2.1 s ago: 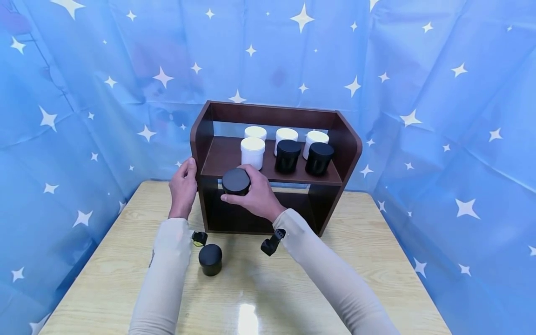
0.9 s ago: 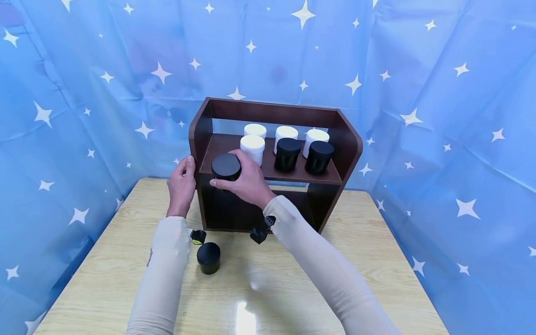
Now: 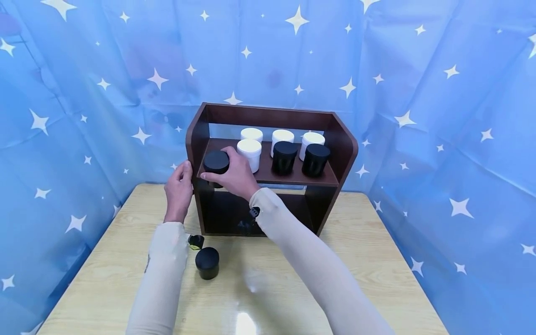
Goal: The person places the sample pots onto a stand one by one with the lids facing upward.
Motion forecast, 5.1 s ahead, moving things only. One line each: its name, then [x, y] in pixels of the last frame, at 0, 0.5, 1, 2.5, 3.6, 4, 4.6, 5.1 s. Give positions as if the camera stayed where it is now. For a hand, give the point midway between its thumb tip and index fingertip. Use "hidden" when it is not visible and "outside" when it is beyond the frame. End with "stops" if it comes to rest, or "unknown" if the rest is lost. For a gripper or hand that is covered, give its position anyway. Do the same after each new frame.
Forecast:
black sample pot: [216, 167] [215, 162] [214, 158] [212, 150] [211, 144] stops
right hand: [218, 162] [216, 160] [216, 155] [217, 145] [216, 141] [216, 139] [217, 137] [217, 132]

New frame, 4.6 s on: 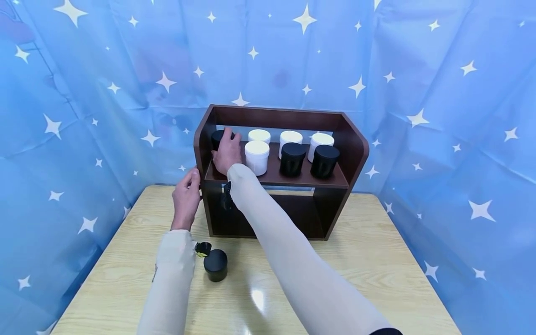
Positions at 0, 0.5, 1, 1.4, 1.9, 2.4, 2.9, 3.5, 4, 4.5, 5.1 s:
right hand: [225, 138] [224, 134] [220, 119] [222, 116] [228, 144] [232, 168] [234, 181] [234, 194] [231, 204] [228, 218] [226, 230]

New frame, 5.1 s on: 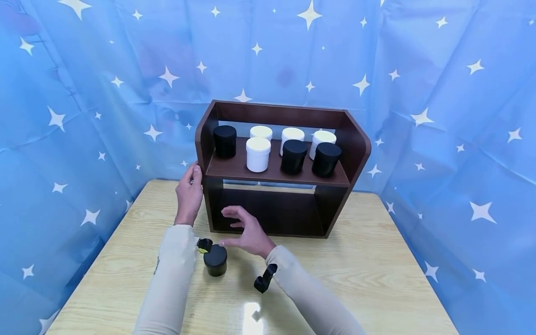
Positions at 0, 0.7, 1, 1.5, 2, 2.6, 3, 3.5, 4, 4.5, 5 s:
right hand: [226, 226] [220, 244] [219, 247] [217, 253] [215, 260] [214, 260] [215, 259] [215, 261] [216, 260] stops

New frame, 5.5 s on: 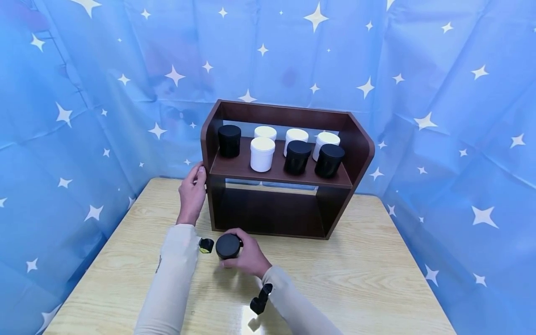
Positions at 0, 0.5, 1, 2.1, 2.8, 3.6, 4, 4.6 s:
black sample pot: [228, 248] [229, 245] [229, 243] [229, 240] [230, 237] [231, 236] [230, 235] [231, 231]
right hand: [227, 250] [227, 245] [228, 243] [228, 240] [229, 238] [229, 237] [228, 236] [229, 231]

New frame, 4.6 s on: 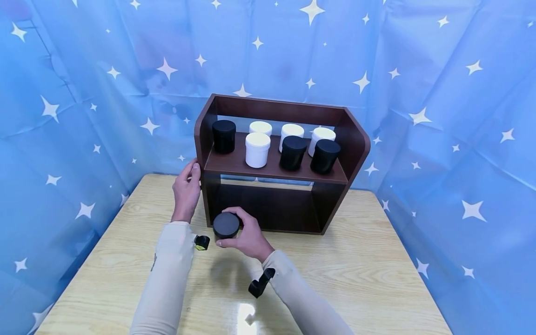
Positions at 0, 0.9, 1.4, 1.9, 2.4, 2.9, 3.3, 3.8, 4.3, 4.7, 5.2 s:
black sample pot: [226, 228] [228, 222] [227, 219] [229, 215] [228, 208] [228, 203] [228, 197] [227, 194] [226, 189] [224, 185] [222, 179]
right hand: [224, 228] [226, 222] [225, 219] [226, 213] [227, 206] [226, 200] [226, 196] [227, 191] [226, 186] [224, 183] [222, 176]

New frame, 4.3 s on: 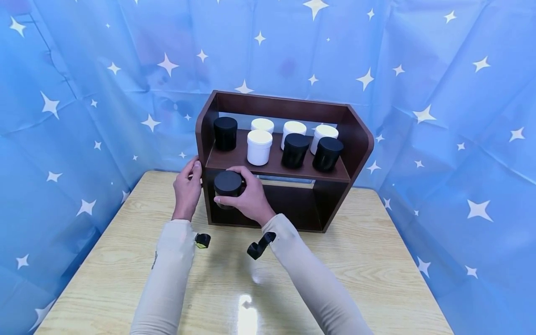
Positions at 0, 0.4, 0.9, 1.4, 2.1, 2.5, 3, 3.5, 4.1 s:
black sample pot: [228, 187] [226, 184] [224, 177] [223, 167] [222, 159] [220, 152] [221, 148] stops
right hand: [227, 184] [225, 181] [224, 174] [224, 162] [222, 154] [221, 147] [225, 143] stops

